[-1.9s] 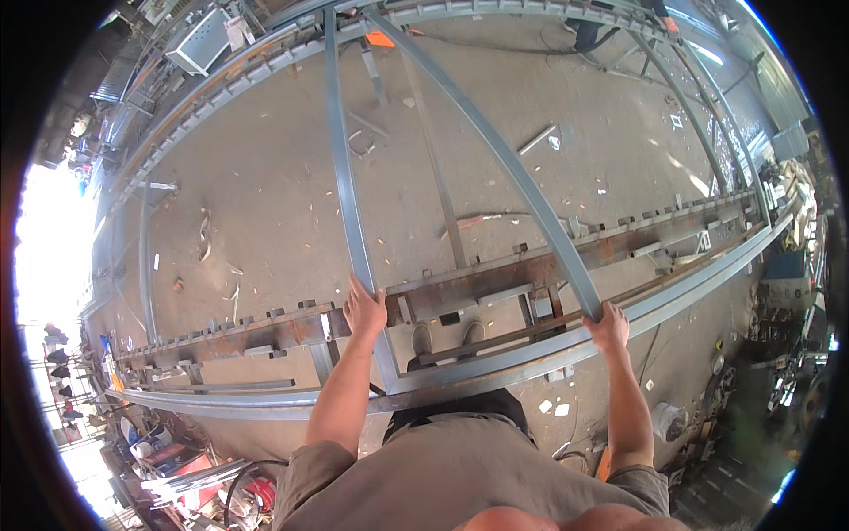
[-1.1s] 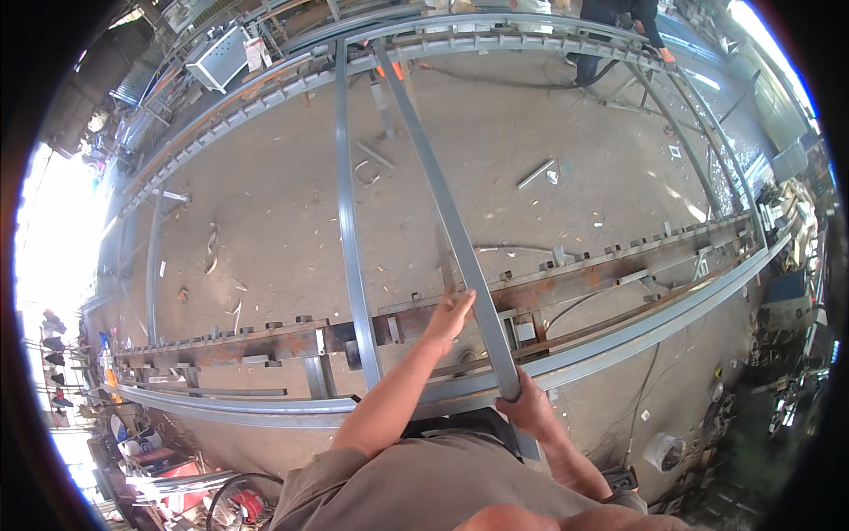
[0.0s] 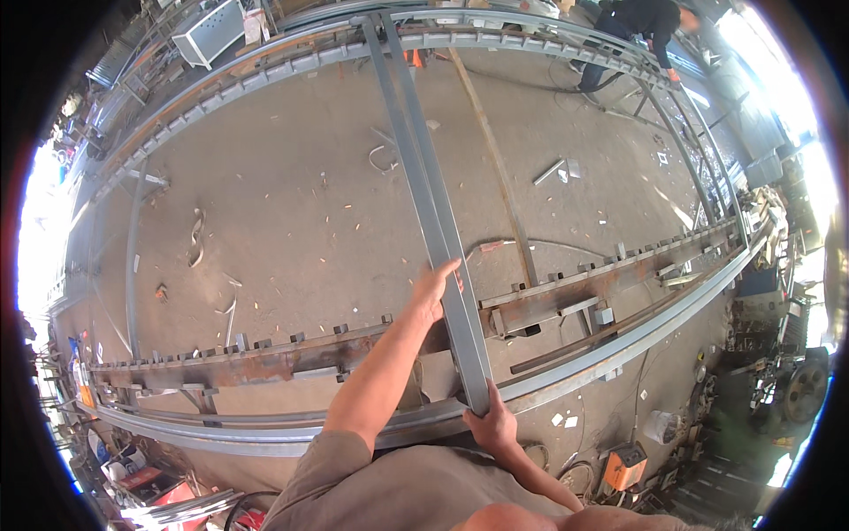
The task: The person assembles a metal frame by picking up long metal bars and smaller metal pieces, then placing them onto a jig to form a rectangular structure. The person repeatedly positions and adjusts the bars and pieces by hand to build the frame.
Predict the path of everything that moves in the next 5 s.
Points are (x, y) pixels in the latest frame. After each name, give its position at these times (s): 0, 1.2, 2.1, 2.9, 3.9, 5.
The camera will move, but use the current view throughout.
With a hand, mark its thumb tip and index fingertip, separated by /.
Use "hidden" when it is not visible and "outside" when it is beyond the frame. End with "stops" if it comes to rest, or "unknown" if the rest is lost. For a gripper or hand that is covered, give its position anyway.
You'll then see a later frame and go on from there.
long galvanized square tube: (430, 179) (422, 248) (424, 257) (421, 248) stops
left hand: (457, 260)/(450, 262) (434, 265)/(410, 246) (404, 422)/(392, 408) (398, 424)/(385, 409) (404, 420)/(390, 407) (396, 410)/(383, 404)
right hand: (466, 413)/(488, 379) (442, 377)/(461, 348) (443, 364)/(459, 332) (438, 362)/(455, 326) (421, 333)/(421, 311) (499, 360)/(504, 354)

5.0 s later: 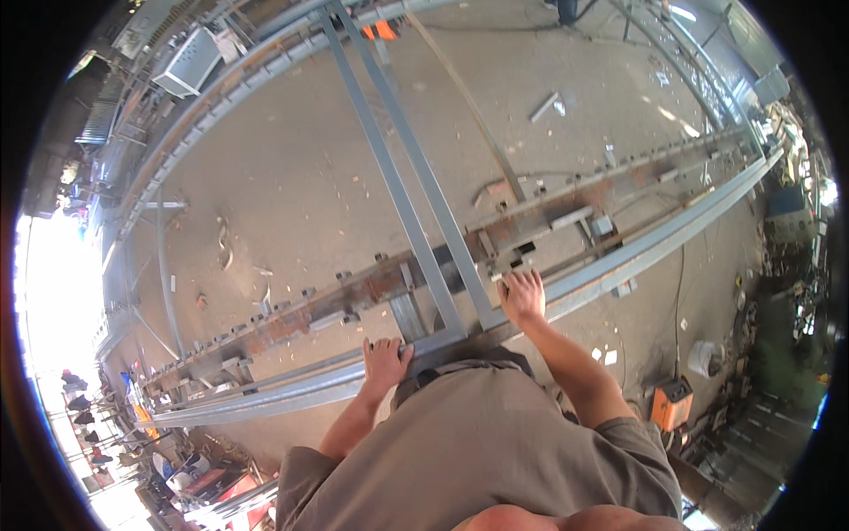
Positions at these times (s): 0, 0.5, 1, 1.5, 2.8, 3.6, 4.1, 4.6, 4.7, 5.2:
long galvanized square tube: (391, 173) (391, 173) (391, 173) (373, 136) (356, 172) stops
left hand: (409, 348)/(398, 345) (404, 334)/(397, 336) (390, 110)/(361, 93) (389, 135)/(365, 142) (439, 160)/(430, 141) (504, 353)/(495, 328) (495, 342)/(484, 315) (506, 347)/(499, 325) (511, 351)/(506, 336) (551, 344)/(545, 334)
right hand: (500, 285)/(506, 279) (507, 289)/(512, 279) (515, 303)/(517, 293) (514, 308)/(516, 296) (499, 300)/(506, 295) (574, 364)/(573, 356) (564, 405)/(562, 404) (570, 386)/(568, 384) (575, 381)/(572, 380) (596, 391)/(593, 391)

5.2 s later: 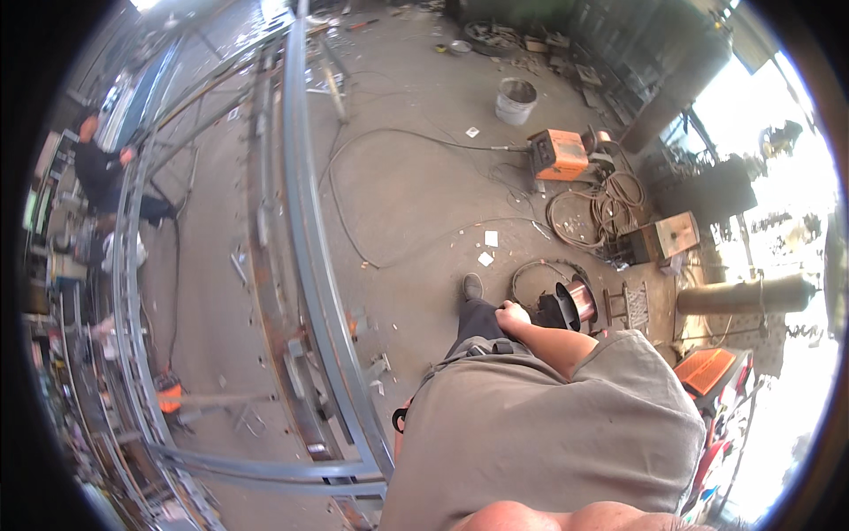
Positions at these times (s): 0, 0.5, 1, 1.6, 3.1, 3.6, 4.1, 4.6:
left hand: (421, 388)/(416, 383) (422, 282)/(411, 273) (418, 154)/(413, 156) (431, 94)/(423, 100) (461, 72)/(456, 69) (455, 71)/(450, 69) (463, 70)/(459, 67) (473, 41)/(474, 51)
right hand: (499, 311)/(502, 308) (528, 260)/(528, 264) (518, 230)/(521, 247) (525, 118)/(531, 125) (515, 112)/(518, 116) (508, 131)/(523, 128) (515, 134)/(522, 138) (484, 41)/(486, 43)

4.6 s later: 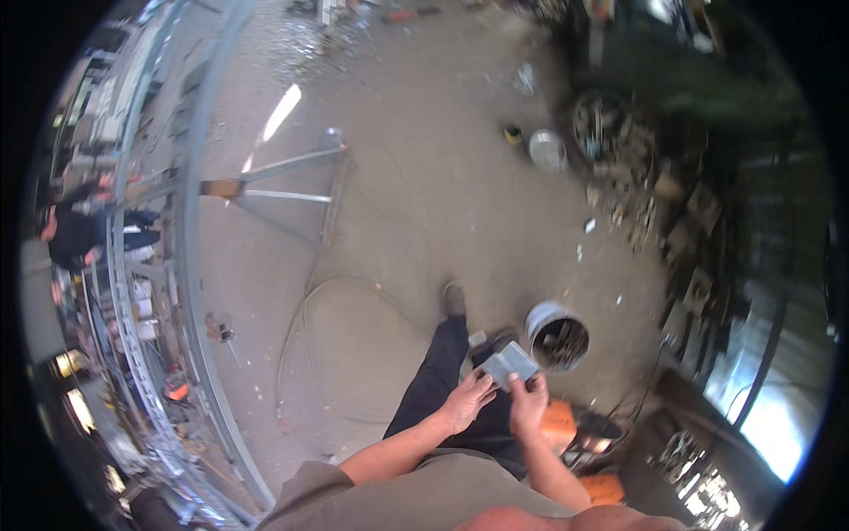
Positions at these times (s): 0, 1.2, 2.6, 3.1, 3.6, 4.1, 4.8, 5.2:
short shiny metal tube offcut: (519, 361) (192, 181) (171, 172) (163, 173) stops
short gray rectangular tube offcut: (496, 372) (256, 216) (235, 243) (227, 227) (233, 232) (186, 200) (178, 172) (182, 179)
left hand: (490, 377)/(490, 365) (251, 220)/(265, 208) (233, 245)/(240, 241) (227, 227)/(231, 220) (232, 234)/(238, 228) (184, 192)/(191, 201) (215, 191)/(207, 205) (212, 190)/(205, 203)
right hand: (513, 375)/(518, 373) (268, 190)/(269, 189) (192, 164)/(202, 160) (212, 185)/(226, 180) (201, 186)/(215, 189) (181, 175)/(198, 174) (183, 174)/(173, 171) (190, 177)/(174, 180)

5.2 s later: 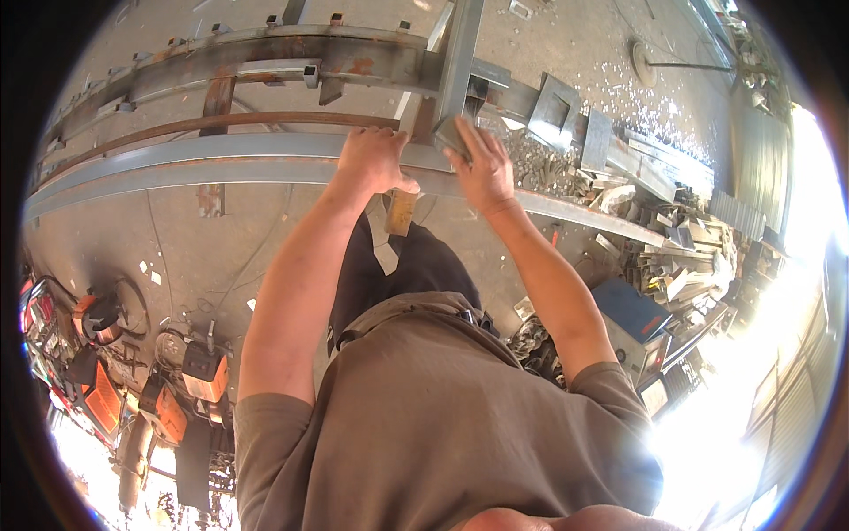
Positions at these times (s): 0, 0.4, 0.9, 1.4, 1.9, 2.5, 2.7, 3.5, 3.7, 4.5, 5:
short gray rectangular tube offcut: (452, 137) (488, 128) (453, 156) (476, 152) (489, 158) (486, 146) (506, 147) (171, 324) (151, 329) (63, 307) (39, 309)
left hand: (410, 189)/(400, 140) (417, 172)/(395, 140) (416, 162)/(394, 140) (412, 162)/(391, 141) (423, 154)/(404, 140) (426, 150)/(407, 138) (430, 150)/(417, 126) (166, 338)/(171, 313) (149, 341)/(152, 322) (59, 306)/(62, 302) (37, 307)/(39, 305)
right hand: (447, 154)/(460, 116) (475, 138)/(501, 113) (445, 174)/(456, 137) (467, 166)/(490, 135) (484, 162)/(498, 146) (476, 150)/(490, 132) (487, 144)/(497, 127) (179, 333)/(168, 308) (156, 334)/(148, 314) (56, 276)/(60, 268) (34, 269)/(36, 262)

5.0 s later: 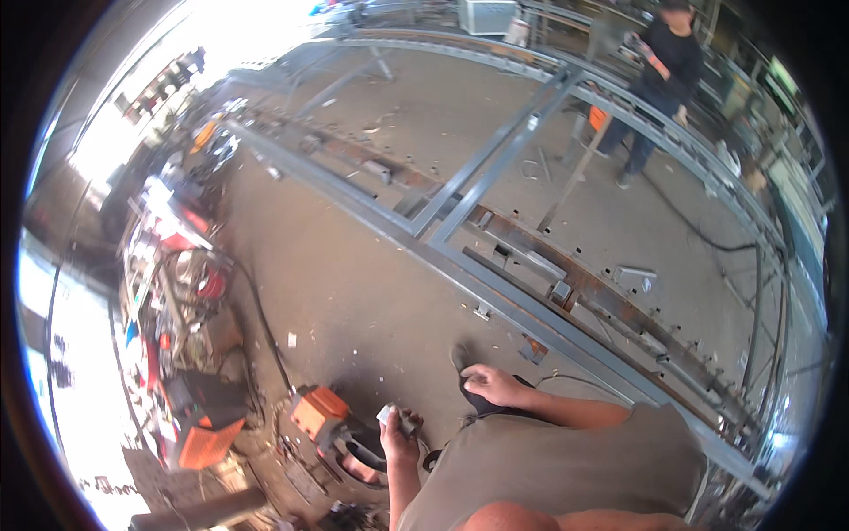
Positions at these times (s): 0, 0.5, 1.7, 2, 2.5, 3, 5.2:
short gray rectangular tube offcut: (391, 417) (354, 280) (370, 234) (369, 230) (374, 225) (376, 225) (227, 190)
small galvanized metal spacer: (533, 122) (533, 122) (518, 139) (472, 179) (462, 203) (463, 198) hidden
left hand: (393, 411)/(392, 409) (361, 273)/(358, 277) (379, 234)/(375, 236) (377, 229)/(375, 232) (382, 223)/(379, 226) (384, 224)/(380, 225) (226, 192)/(228, 196)
right hand: (467, 385)/(464, 375) (448, 232)/(452, 228) (528, 147)/(531, 155) (480, 196)/(476, 202) (466, 217)/(464, 228) (467, 212)/(477, 214) (227, 185)/(231, 186)

